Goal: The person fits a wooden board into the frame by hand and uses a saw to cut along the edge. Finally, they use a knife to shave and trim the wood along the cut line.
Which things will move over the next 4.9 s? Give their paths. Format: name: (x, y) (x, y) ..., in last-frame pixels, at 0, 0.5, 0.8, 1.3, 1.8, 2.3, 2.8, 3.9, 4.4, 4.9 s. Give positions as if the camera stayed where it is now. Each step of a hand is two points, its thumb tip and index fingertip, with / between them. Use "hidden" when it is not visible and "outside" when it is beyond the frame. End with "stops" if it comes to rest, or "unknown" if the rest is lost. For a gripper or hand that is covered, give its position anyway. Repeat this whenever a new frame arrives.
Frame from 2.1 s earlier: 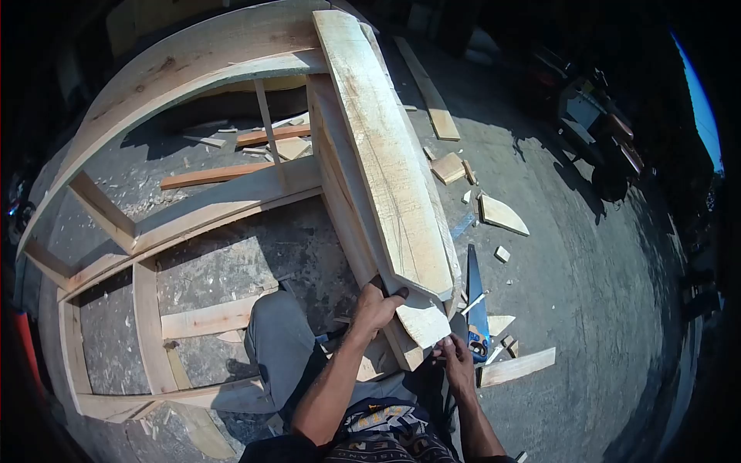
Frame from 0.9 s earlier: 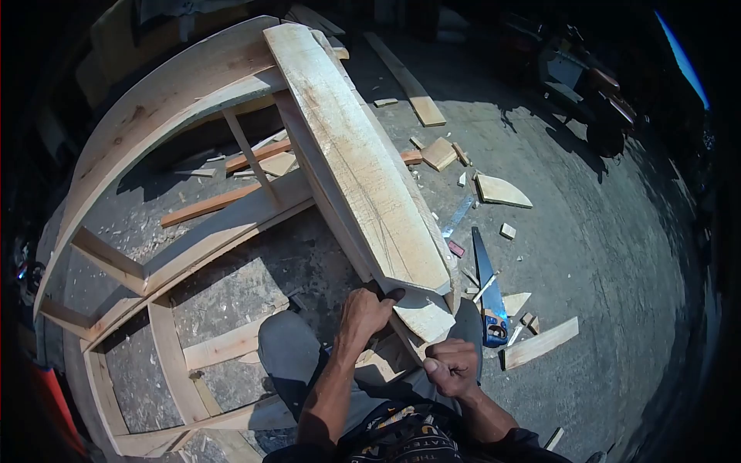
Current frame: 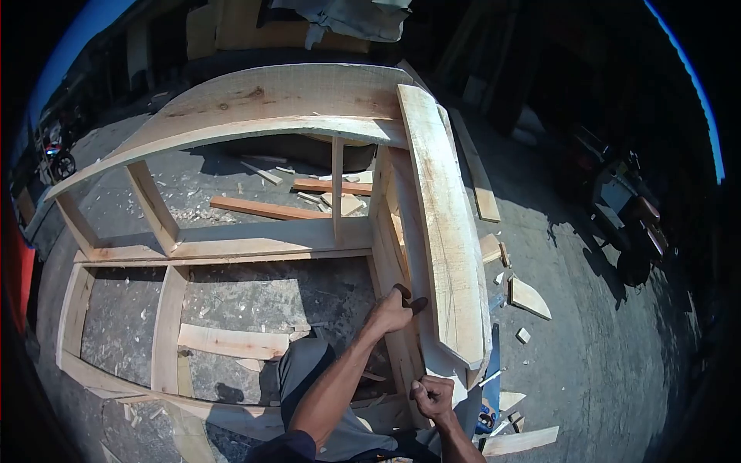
pale wooden board with curved edge: (415, 260) (413, 239) (414, 244) (420, 246) (430, 244) (429, 255) (433, 268) (410, 287) (414, 271) (419, 272)
left hand: (423, 298)/(403, 294) (390, 126)/(398, 132) (385, 131)/(388, 132) (392, 126)/(395, 131) (420, 228)/(428, 226) (410, 233)/(437, 233) (418, 240)/(429, 246) (387, 246)/(404, 241) (392, 226)/(414, 225) (396, 226)/(416, 226)
right hand: (413, 379)/(423, 393) (412, 377)/(421, 379) (427, 362)/(434, 363) (445, 367)/(450, 362) (444, 380)/(448, 371) (447, 389)/(456, 381) (449, 386)/(465, 381) (440, 396)/(457, 377) (429, 388)/(450, 373) (434, 389)/(449, 375)

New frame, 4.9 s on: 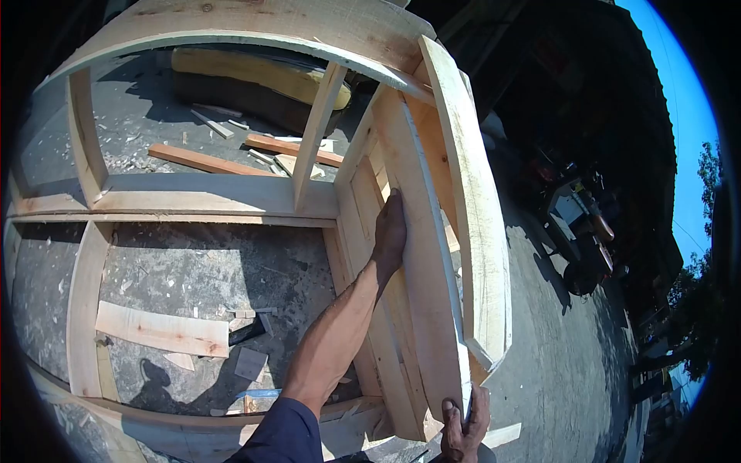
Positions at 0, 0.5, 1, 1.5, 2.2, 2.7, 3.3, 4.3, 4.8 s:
pale wooden board with curved edge: (428, 249) (426, 250) (458, 253) (468, 247) stops
left hand: (396, 189)/(416, 194) (391, 188)/(418, 194) (405, 176)/(431, 179) (409, 170)/(434, 172) (414, 169)/(439, 170) (414, 166)/(440, 167) (415, 164)/(441, 164) unknown
right hand: (450, 399)/(465, 380) (444, 408)/(465, 385) (499, 426)/(526, 392) (513, 427)/(516, 420) (518, 419)/(517, 415) (515, 421)/(512, 418) (517, 421)/(511, 420) (521, 418)/(518, 414) (525, 419)/(522, 414)

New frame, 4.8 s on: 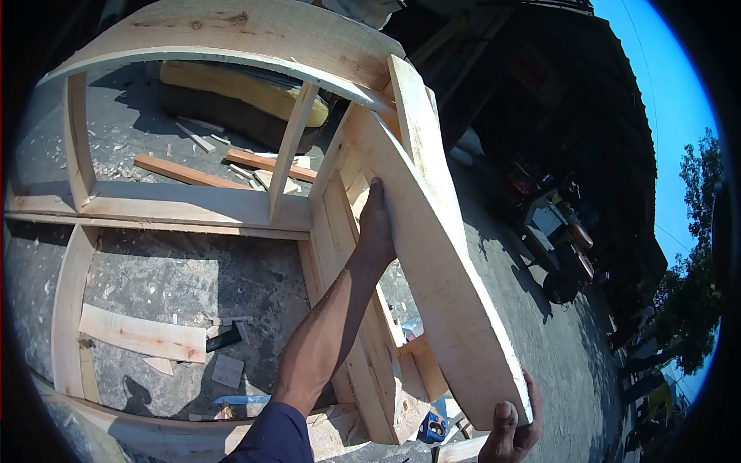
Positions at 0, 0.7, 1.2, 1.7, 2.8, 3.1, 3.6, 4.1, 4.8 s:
pale wooden board with curved edge: (431, 250) (430, 250) (415, 258) (408, 265) (420, 281) (440, 278) (441, 271) (439, 280) (384, 283)
left hand: (376, 176)/(401, 177) (374, 178)/(401, 177) (368, 183)/(394, 185) (369, 196)/(395, 197) (382, 201)/(409, 200) (385, 189)/(411, 190) (388, 183)/(411, 186) (390, 191)/(414, 192) (357, 215)/(379, 222)
right hand: (497, 418)/(493, 413) (499, 430)/(498, 423) (463, 400)/(482, 379) (447, 414)/(473, 390) (454, 432)/(477, 407) (497, 424)/(520, 398) (491, 419)/(499, 405) (495, 425)/(518, 398) (416, 437)/(432, 418)

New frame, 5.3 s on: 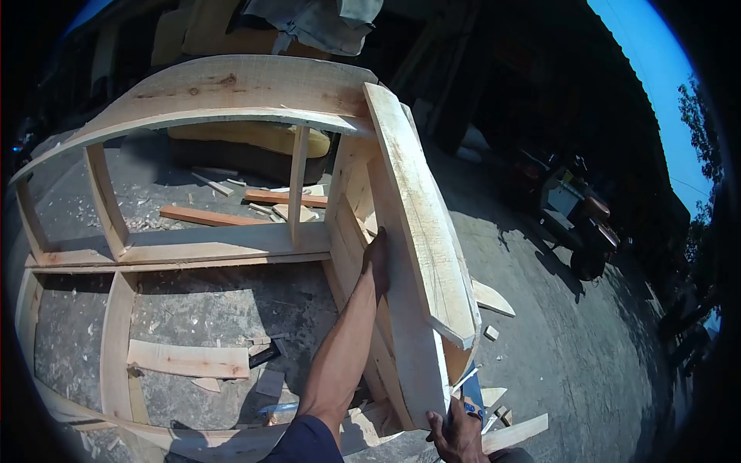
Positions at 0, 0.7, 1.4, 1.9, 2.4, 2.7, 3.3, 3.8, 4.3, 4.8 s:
left hand: (383, 224)/(397, 231) (382, 232)/(401, 237) (374, 231)/(389, 232) (374, 230)/(388, 232) (371, 232)/(388, 233) (364, 235)/(383, 234) (367, 228)/(392, 236) stops
right hand: (432, 410)/(445, 396) (440, 407)/(450, 400) (451, 399)/(454, 391) (457, 394)/(453, 389) (433, 407)/(438, 395) (428, 410)/(434, 398) (420, 407)/(431, 392) stops

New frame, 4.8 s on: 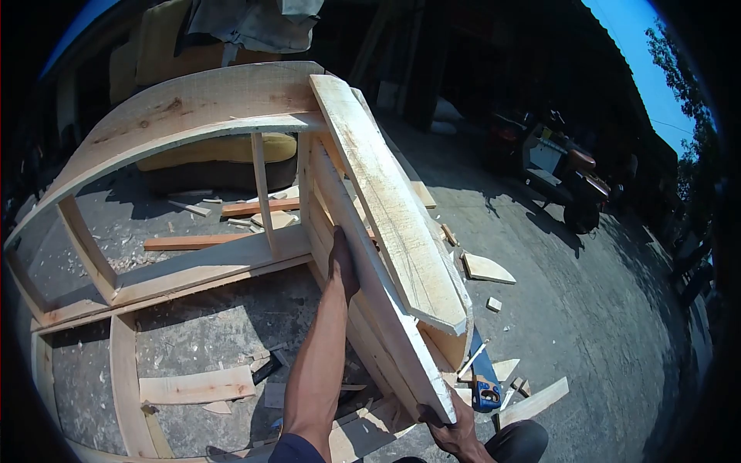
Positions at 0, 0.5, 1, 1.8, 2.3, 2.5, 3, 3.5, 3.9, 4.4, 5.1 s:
pale wooden board with curved edge: (374, 275) (374, 277) (296, 318) (250, 392) outside outside outside hidden hidden outside outside
hand saw with blue handle: (482, 368) (482, 368) (482, 368) (494, 346) (521, 53) outside (410, 46) (403, 62) (385, 70) outside (329, 74)
left hand: (334, 222)/(367, 227) (335, 223)/(364, 225) (280, 274)/(298, 280) (241, 358)/(232, 377) outside outside outside unknown
right hand: (422, 406)/(433, 379) (420, 407)/(434, 378) (505, 389)/(503, 377) (504, 386)/(506, 381) (629, 88)/(635, 115) (547, 2)/(562, 22) (513, 58)/(527, 68) (512, 79)/(510, 87) (480, 90)/(490, 96) outside (404, 42)/(369, 52)

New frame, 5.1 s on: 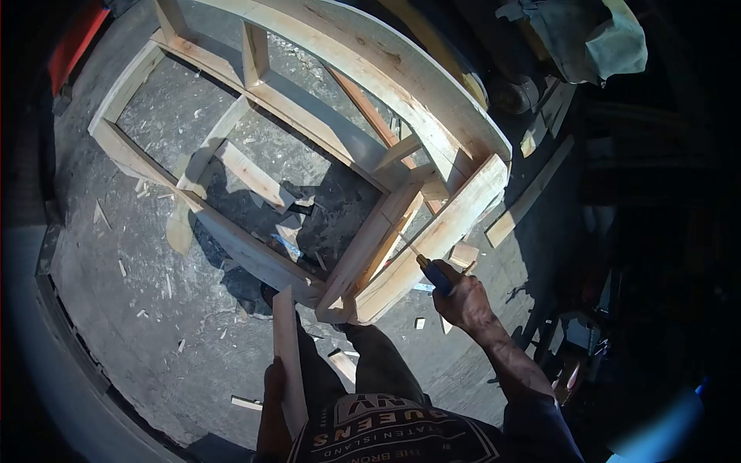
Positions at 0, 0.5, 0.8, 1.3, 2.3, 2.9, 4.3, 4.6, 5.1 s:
pale wooden board with curved edge: (288, 370) (287, 356) (285, 364) (277, 362) (260, 366) (261, 363) (264, 366) (258, 366) (256, 359)
hand saw with blue handle: (415, 251) (444, 292) (435, 285) (406, 249) (389, 274) (406, 310) (413, 296) (409, 274) (403, 268)
left hand: (274, 354)/(284, 366) (275, 342)/(282, 352) (272, 350)/(277, 363) (263, 347)/(273, 358) (248, 358)/(258, 370) (248, 347)/(256, 358) (254, 353)/(262, 365) (247, 352)/(252, 365) (242, 344)/(247, 355)
right hand: (446, 291)/(443, 266) (465, 345)/(465, 306) (465, 341)/(462, 306) (432, 298)/(434, 271) (418, 326)/(417, 300) (434, 366)/(431, 329) (442, 368)/(443, 325) (434, 331)/(436, 297) (429, 322)/(431, 292)

